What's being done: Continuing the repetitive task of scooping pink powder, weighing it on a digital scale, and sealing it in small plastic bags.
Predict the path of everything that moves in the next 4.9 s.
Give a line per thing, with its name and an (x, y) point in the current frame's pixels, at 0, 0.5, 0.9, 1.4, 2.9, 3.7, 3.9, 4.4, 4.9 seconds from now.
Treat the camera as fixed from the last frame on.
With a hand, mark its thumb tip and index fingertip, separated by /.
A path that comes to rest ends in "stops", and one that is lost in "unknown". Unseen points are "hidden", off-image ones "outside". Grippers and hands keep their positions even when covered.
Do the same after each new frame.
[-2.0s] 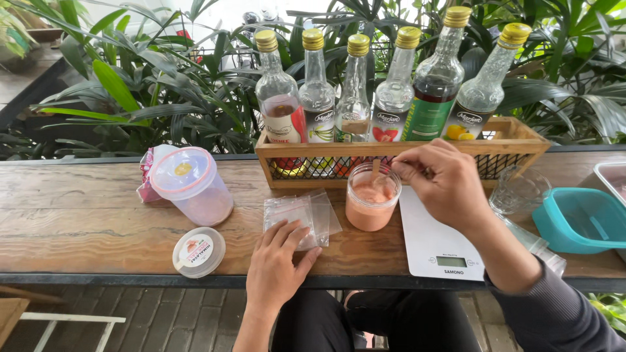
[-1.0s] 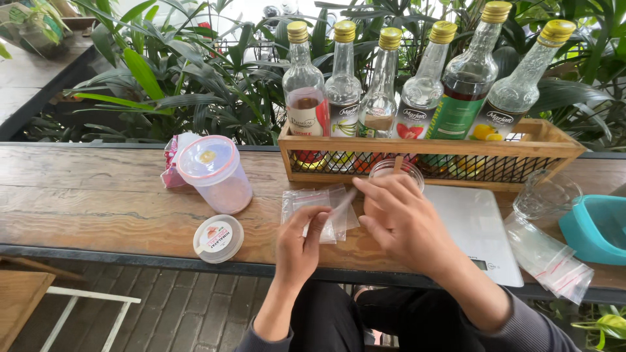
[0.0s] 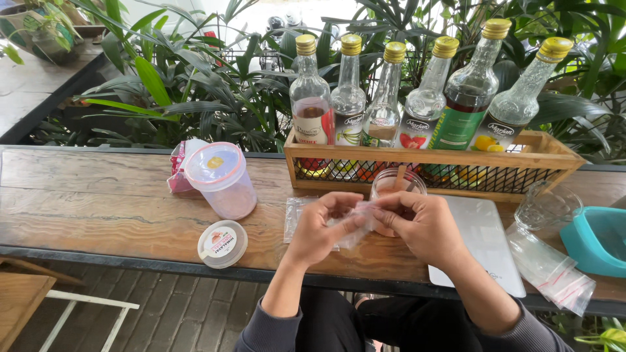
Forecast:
small clear zip bag: (354, 223) (357, 221) (361, 215) (370, 212) (366, 209) (353, 191) (352, 197) stops
small metal spoon: hidden hidden hidden hidden hidden (396, 199) (402, 198) (426, 181) (420, 187)
left hand: (371, 222)/(365, 202) (377, 221)/(372, 203) (377, 218)/(371, 183) (380, 223)/(379, 187) (389, 225)/(381, 190) (377, 205)/(366, 176) (377, 212)/(366, 181) stops
right hand: (375, 210)/(375, 204) (379, 213)/(374, 204) (383, 215)/(381, 205) (388, 204)/(391, 201) (383, 201)/(380, 216) (389, 192)/(394, 179) (396, 190)/(400, 187) (435, 171)/(439, 166) (428, 174)/(432, 171)

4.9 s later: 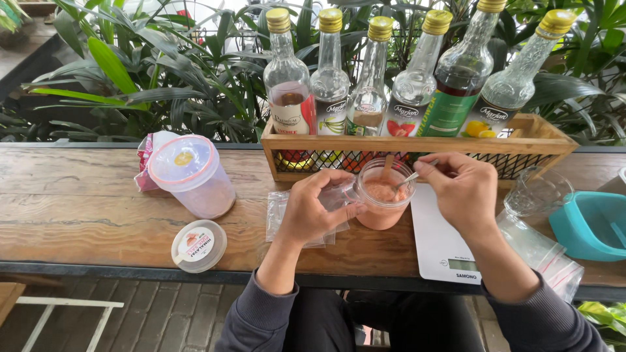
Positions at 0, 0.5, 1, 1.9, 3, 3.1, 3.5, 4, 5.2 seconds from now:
small metal spoon: (409, 179) (420, 171) (415, 166) (385, 184) (419, 171) (421, 168) (392, 171) (407, 169) (421, 166)
right hand: (418, 165)/(421, 162) (433, 156)/(436, 155) (434, 147)/(437, 148) (399, 179)/(399, 174) (435, 154)/(437, 154) (440, 150)/(442, 150) (405, 154)/(411, 151) (431, 163)/(435, 161) (438, 148)/(440, 150)

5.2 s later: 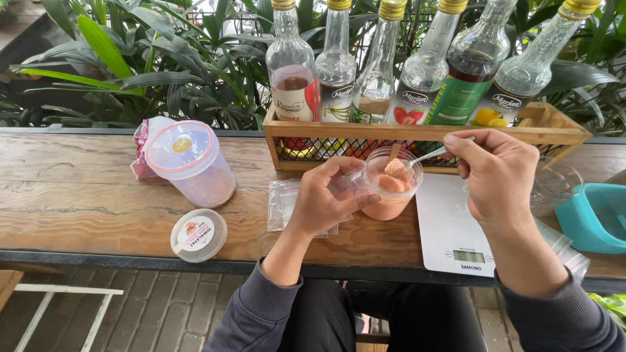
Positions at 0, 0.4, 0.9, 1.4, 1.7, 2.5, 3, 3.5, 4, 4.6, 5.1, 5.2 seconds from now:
small clear zip bag: (349, 184) (348, 183) (349, 182) (347, 181) (354, 187) (441, 235) (485, 242) (491, 244) (489, 246) (488, 243) (484, 239) (482, 237)
small metal spoon: (428, 155) (382, 169) (416, 163) (400, 173) stops
left hand: (376, 198)/(363, 167) (376, 196)/(361, 166) (377, 195)/(361, 163) (376, 194)/(357, 161) (382, 196)/(358, 165) (453, 239)/(445, 220) (486, 242)/(481, 237) (498, 231)/(486, 230) (486, 232)/(471, 230) (474, 229)/(465, 228) (471, 225)/(465, 226) (468, 223)/(461, 226)
right hand: (448, 136)/(449, 138) (395, 156)/(399, 152) (446, 155)/(443, 155) (404, 155)/(415, 150) (369, 198)/(374, 174) (465, 233)/(465, 211) (497, 240)/(497, 226) (496, 232)/(501, 238) (507, 239)/(517, 243) (515, 239)/(522, 245) (510, 234)/(520, 235) (506, 232)/(516, 233)

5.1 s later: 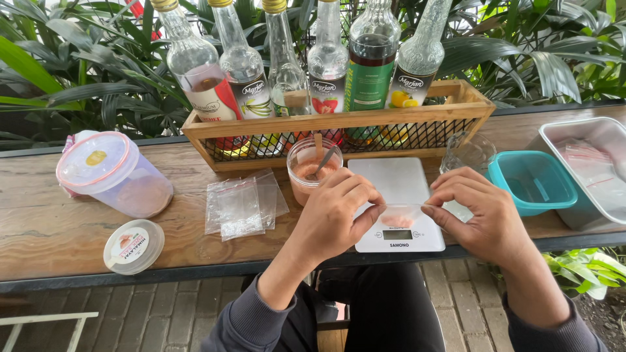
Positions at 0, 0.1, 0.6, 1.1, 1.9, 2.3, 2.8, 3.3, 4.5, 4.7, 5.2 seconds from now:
small clear zip bag: (399, 216) (399, 214) (400, 205) (400, 200) (387, 194) (386, 197) (386, 197) (386, 197) (539, 177) (558, 166) (522, 176)
left hand: (382, 204)/(376, 205) (380, 202)/(374, 206) (393, 217)/(403, 211) (383, 219)/(381, 218) (406, 248)/(397, 210) (363, 222)/(358, 226) (355, 224)/(350, 228) (356, 224)/(349, 228) (362, 227)/(357, 229) (362, 227)/(358, 228) (359, 228)/(352, 228)
right hand: (423, 208)/(433, 208) (421, 206)/(431, 206) (430, 196)/(431, 196) (422, 191)/(426, 190) (401, 179)/(398, 161) (440, 186)/(437, 189) (424, 196)/(420, 191) (412, 185)/(410, 173) (561, 160)/(560, 149) (582, 159)/(579, 154) (540, 176)/(531, 170)

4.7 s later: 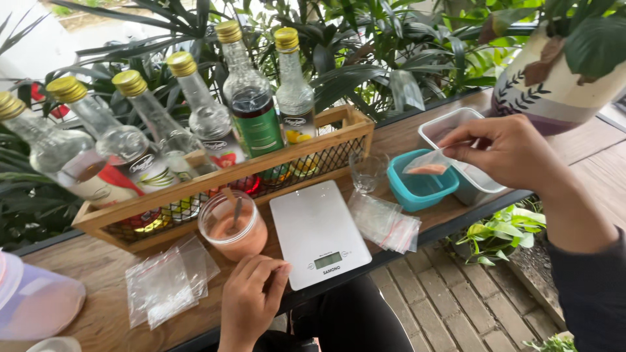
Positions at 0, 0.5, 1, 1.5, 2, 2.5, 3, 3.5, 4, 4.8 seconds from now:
small clear zip bag: (428, 163) (415, 175) (426, 191) (430, 190) (426, 192) (426, 192) hidden hidden hidden hidden
small clear zip bag: (166, 293) (166, 293) (166, 293) (166, 293) (166, 293) (166, 293) (166, 293) (169, 276) (167, 273) (184, 291)
left hand: (286, 267)/(285, 268) (285, 269)/(281, 269) (286, 269)/(282, 270) (286, 267)/(283, 266) (268, 279)/(266, 289) (185, 292)/(162, 269) (174, 293)/(175, 289) (165, 296)/(164, 291) (156, 296)/(149, 295) (160, 301)/(177, 295)
right hand: (445, 153)/(442, 149) (428, 171)/(421, 168) (445, 190)/(433, 191) (440, 204)/(432, 189) (349, 240)/(344, 235) (199, 301)/(189, 288) (199, 288)/(184, 282) (199, 293)/(187, 277) (192, 284)/(201, 238) (203, 284)/(204, 279)

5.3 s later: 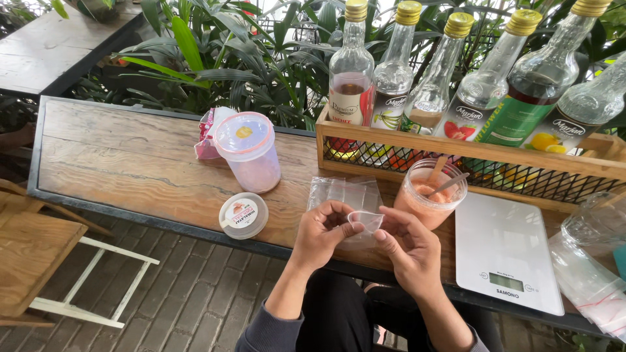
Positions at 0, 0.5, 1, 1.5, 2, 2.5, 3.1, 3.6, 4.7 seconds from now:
small clear zip bag: (364, 229) (363, 237) (377, 213) (385, 216) (389, 215) (392, 211) (399, 199) (390, 188) (394, 190)
small metal spoon: (448, 185) (448, 185) (448, 185) (448, 185) (448, 185) hidden hidden (439, 189) (472, 175)
left hand: (363, 226)/(355, 219) (375, 238)/(374, 215) (401, 222)/(377, 186) (403, 213)/(399, 183) (407, 222)/(401, 186) (415, 224)/(407, 188) (421, 216)/(413, 176) (410, 207)/(409, 166) (412, 208)/(408, 168)
right hand: (378, 234)/(381, 211) (381, 237)/(369, 226) (391, 220)/(385, 202) (388, 208)/(387, 197) (411, 210)/(398, 203) (406, 207)/(406, 215) (425, 216)/(426, 192) (444, 182)/(449, 174) (491, 163)/(491, 164)

